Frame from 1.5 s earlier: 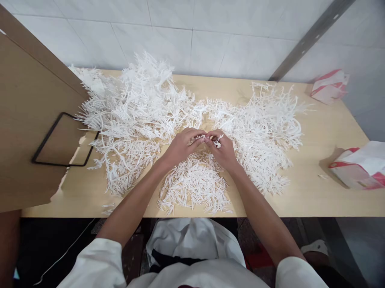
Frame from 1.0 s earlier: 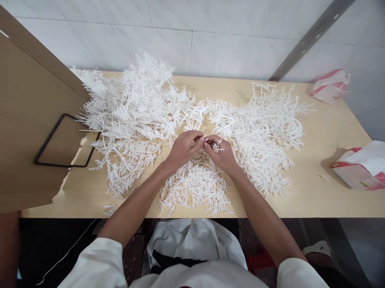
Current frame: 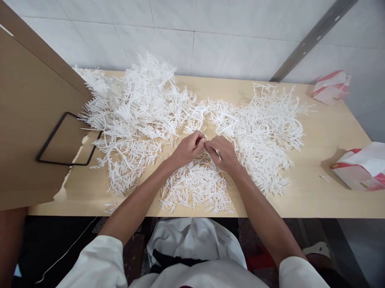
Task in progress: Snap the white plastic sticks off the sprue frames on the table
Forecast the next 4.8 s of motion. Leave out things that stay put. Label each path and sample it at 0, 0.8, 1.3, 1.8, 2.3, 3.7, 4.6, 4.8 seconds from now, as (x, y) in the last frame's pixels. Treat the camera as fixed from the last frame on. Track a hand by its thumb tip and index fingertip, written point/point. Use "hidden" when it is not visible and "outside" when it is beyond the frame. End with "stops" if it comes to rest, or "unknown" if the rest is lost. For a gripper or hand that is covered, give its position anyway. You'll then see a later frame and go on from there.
white plastic sprue frame with sticks: (210, 147) (211, 145) (204, 145) (212, 146) (212, 145) (208, 146) (215, 140) (215, 139)
left hand: (204, 140)/(202, 143) (205, 141)/(202, 143) (192, 128)/(195, 127) (204, 141)/(204, 142) (202, 143)/(202, 143) (187, 125)/(192, 120) (207, 138)/(206, 134) (206, 138)/(207, 138)
right hand: (207, 148)/(204, 150) (206, 144)/(205, 144) (203, 148)/(200, 150) (206, 144)/(205, 145) (207, 144)/(207, 145) (200, 146)/(199, 146) (210, 136)/(214, 139) (208, 137)/(209, 137)

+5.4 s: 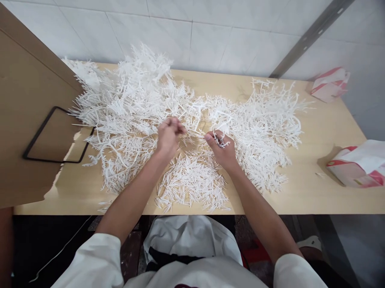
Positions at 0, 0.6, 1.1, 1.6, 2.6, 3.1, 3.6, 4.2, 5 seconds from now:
white plastic sprue frame with sticks: (215, 139) (213, 136) (208, 139) (214, 138) (212, 137) (215, 135) (211, 138) (214, 136) (219, 138)
left hand: (178, 120)/(180, 124) (206, 135)/(207, 131) (196, 128)/(196, 131) (177, 117)/(177, 117) (189, 122)/(190, 129) (208, 136)/(207, 133) (189, 134)/(196, 140) (205, 136)/(206, 128) (191, 132)/(192, 134)
right hand: (207, 136)/(206, 140) (205, 134)/(205, 133) (198, 139)/(199, 141) (204, 135)/(204, 137) (210, 133)/(207, 138) (209, 132)/(206, 132) (202, 137)/(202, 138) (207, 134)/(204, 132) (215, 132)/(213, 130)

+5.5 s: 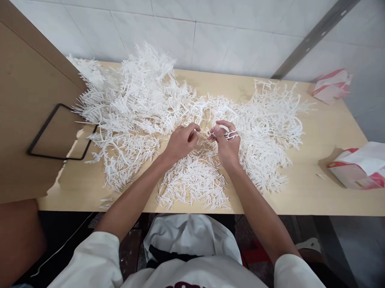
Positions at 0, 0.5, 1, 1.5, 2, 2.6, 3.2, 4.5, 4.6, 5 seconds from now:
white plastic sprue frame with sticks: (223, 134) (216, 136) (208, 140) (204, 128) (209, 125) (198, 124) (198, 120) (202, 134) (202, 136) (201, 143)
left hand: (196, 133)/(200, 132) (207, 139)/(206, 140) (202, 131)/(204, 145) (199, 137)/(201, 119) (204, 132)/(203, 132) (187, 118)/(185, 123) (189, 119)/(190, 124) (211, 135)/(199, 141) (212, 137)/(199, 143) (210, 134)/(208, 136)
right hand: (216, 127)/(216, 123) (220, 125)/(214, 121) (215, 133)/(222, 116) (202, 153)/(200, 149) (210, 135)/(218, 114) (219, 135)/(218, 143) (214, 130)/(210, 132) (208, 137)/(207, 129) (210, 134)/(207, 131) (213, 132)/(210, 139)

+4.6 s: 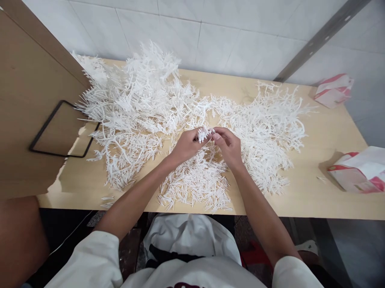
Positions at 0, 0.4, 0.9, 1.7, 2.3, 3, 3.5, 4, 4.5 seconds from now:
white plastic sprue frame with sticks: (206, 136) (204, 144) (201, 138) (200, 144) (201, 144) (202, 141) (205, 139) (207, 141) (206, 145)
left hand: (216, 138)/(202, 143) (214, 134)/(212, 137) (209, 129)/(205, 130) (212, 140)/(207, 145) (210, 143)/(201, 145) (213, 137)/(203, 143) (214, 141)/(195, 144) (209, 139)/(203, 146) (206, 139)/(202, 146)
right hand: (213, 135)/(211, 131) (217, 132)/(213, 140) (216, 130)/(208, 129) (215, 136)/(211, 144) (209, 143)/(212, 148) (211, 136)/(210, 146) (213, 133)/(213, 132) (214, 133)/(213, 135) (213, 135)/(214, 138)

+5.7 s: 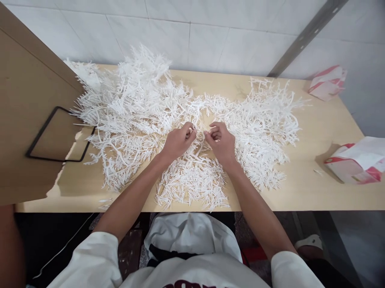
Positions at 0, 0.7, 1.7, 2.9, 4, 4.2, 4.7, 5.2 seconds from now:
white plastic sprue frame with sticks: (196, 136) (201, 143) (200, 142) (196, 144) (202, 138) (202, 138) (209, 139) (205, 136)
left hand: (196, 131)/(193, 134) (199, 139)/(198, 138) (200, 138)/(198, 141) (197, 133)/(197, 137) (202, 133)/(202, 132) (201, 134)/(201, 136) (206, 139)/(205, 143) (204, 135)/(203, 135)
right hand: (206, 132)/(208, 129) (202, 136)/(203, 139) (203, 135)/(206, 144) (206, 134)/(203, 144) (206, 131)/(203, 129) (206, 133)/(203, 133) (212, 131)/(209, 132) (215, 126)/(204, 129)

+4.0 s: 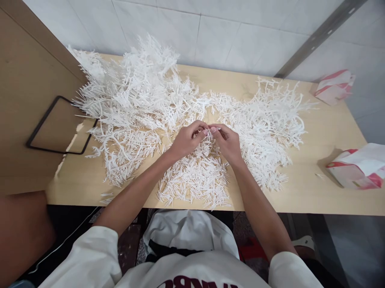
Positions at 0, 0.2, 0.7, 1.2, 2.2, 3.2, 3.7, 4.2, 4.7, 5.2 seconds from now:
white plastic sprue frame with sticks: (207, 136) (207, 137) (214, 137) (210, 135) (210, 137) (202, 137) (203, 140) (207, 140) (210, 142) (175, 127)
left hand: (207, 131)/(207, 130) (206, 132)/(205, 134) (211, 137)/(210, 141) (209, 133)/(208, 133) (209, 135)/(204, 138) (203, 126)/(201, 129) (197, 136)/(203, 135) (196, 137)/(205, 139) (201, 138)/(206, 143) (174, 112)/(179, 113)
right hand: (211, 129)/(208, 127) (211, 131)/(208, 131) (218, 129)/(215, 131) (221, 125)/(209, 128) (214, 132)/(218, 145) (206, 134)/(203, 128) (204, 137)/(206, 142) (206, 139)/(214, 146) (213, 148)/(217, 150) (213, 146)/(218, 154)

